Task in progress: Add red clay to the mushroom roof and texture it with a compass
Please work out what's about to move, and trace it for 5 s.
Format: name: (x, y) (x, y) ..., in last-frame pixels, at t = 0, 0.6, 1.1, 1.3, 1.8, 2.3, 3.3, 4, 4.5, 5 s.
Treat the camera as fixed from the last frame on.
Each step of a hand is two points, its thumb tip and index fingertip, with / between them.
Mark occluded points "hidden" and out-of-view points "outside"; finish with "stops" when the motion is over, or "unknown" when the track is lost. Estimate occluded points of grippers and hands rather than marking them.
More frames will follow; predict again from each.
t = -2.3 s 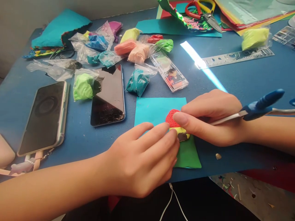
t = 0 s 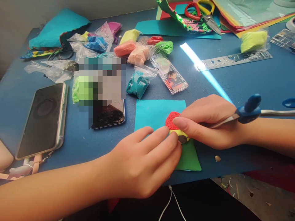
blue and silver drawing compass: (247, 114) (247, 114) (246, 116) (258, 103) (256, 84) (254, 88) (241, 116) stops
left hand: (173, 158)/(178, 147) (172, 158)/(177, 148) (173, 157)/(178, 148) (173, 158)/(179, 147) (174, 156)/(187, 139) (173, 154)/(187, 138) (172, 153)/(170, 145) (170, 153)/(173, 142) stops
right hand: (171, 124)/(198, 136) (171, 124)/(201, 136) (170, 125)/(199, 138) (177, 108)/(201, 129) (175, 87)/(202, 113) (175, 92)/(199, 116) (165, 121)/(195, 130) stops

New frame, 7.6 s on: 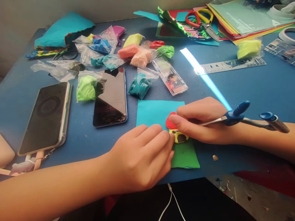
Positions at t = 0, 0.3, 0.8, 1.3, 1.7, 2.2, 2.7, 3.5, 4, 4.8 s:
blue and silver drawing compass: (234, 117) (234, 115) (234, 115) (235, 117) (233, 116) (233, 121) (235, 117) (254, 102) (249, 85) (241, 87)
left hand: (172, 150)/(172, 141) (171, 150)/(172, 141) (172, 150)/(171, 143) (172, 150)/(170, 143) (171, 149)/(170, 142) (172, 150)/(170, 144) (171, 151)/(169, 144) (171, 153)/(172, 143) (173, 152)/(176, 137) (169, 150)/(180, 133)
right hand: (167, 118)/(191, 129) (167, 119)/(193, 129) (168, 119)/(194, 129) (169, 119)/(194, 128) (168, 120)/(193, 130) (167, 121)/(191, 132) (167, 120)/(194, 129) (180, 95)/(194, 118) (180, 80)/(194, 106) (178, 82)/(193, 105)

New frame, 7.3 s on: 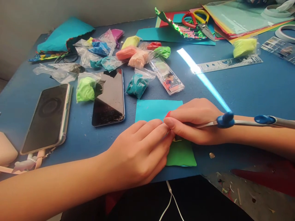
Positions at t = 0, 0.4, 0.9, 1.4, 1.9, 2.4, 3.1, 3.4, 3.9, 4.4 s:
blue and silver drawing compass: (226, 122) (276, 110) (252, 107) (246, 106) (243, 105) (242, 102) (240, 103) (244, 100) (237, 98) (231, 103)
left hand: (168, 145)/(173, 135) (164, 145)/(174, 133) (163, 146)/(178, 131) (164, 146)/(178, 131) (164, 146)/(178, 130) (163, 145)/(175, 131) (166, 146)/(177, 130) (165, 145)/(180, 128) stops
right hand: (164, 122)/(189, 131) (179, 104)/(196, 129) (176, 105)/(190, 125) (176, 106)/(186, 124) (174, 105)/(190, 125) (176, 103)/(187, 125) (174, 106)/(190, 124) (175, 100)/(190, 123) (173, 98)/(189, 120) (167, 103)/(187, 121)

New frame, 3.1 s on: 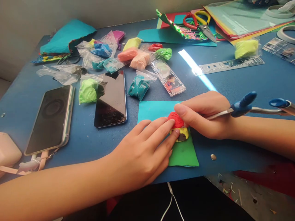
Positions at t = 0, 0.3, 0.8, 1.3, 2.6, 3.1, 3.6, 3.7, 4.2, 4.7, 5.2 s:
blue and silver drawing compass: (241, 109) (244, 106) (237, 104) (231, 108) (242, 108) (230, 105) (239, 109) (228, 106) (242, 106) (234, 103) (235, 103)
right hand: (176, 110)/(191, 127) (177, 105)/(191, 126) (175, 103)/(190, 123) (169, 107)/(188, 124) (175, 107)/(188, 126) (175, 106)/(187, 127) (172, 106)/(191, 124) (172, 106)/(191, 124) (176, 105)/(186, 127) (176, 103)/(191, 123) (176, 105)/(190, 126)

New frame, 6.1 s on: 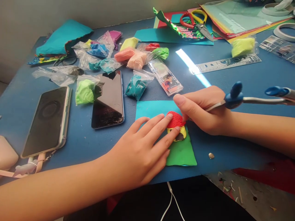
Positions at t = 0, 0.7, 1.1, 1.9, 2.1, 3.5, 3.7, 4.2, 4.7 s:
blue and silver drawing compass: (233, 100) (236, 97) (223, 91) (229, 90) (226, 91) (222, 105) (222, 105) (232, 104) (229, 106)
right hand: (173, 99)/(191, 120) (173, 90)/(189, 114) (170, 88)/(189, 113) (173, 91)/(191, 114) (174, 91)/(191, 115) (169, 103)/(191, 117) (169, 102)/(189, 116) (170, 102)/(193, 116) (169, 105)/(193, 116)

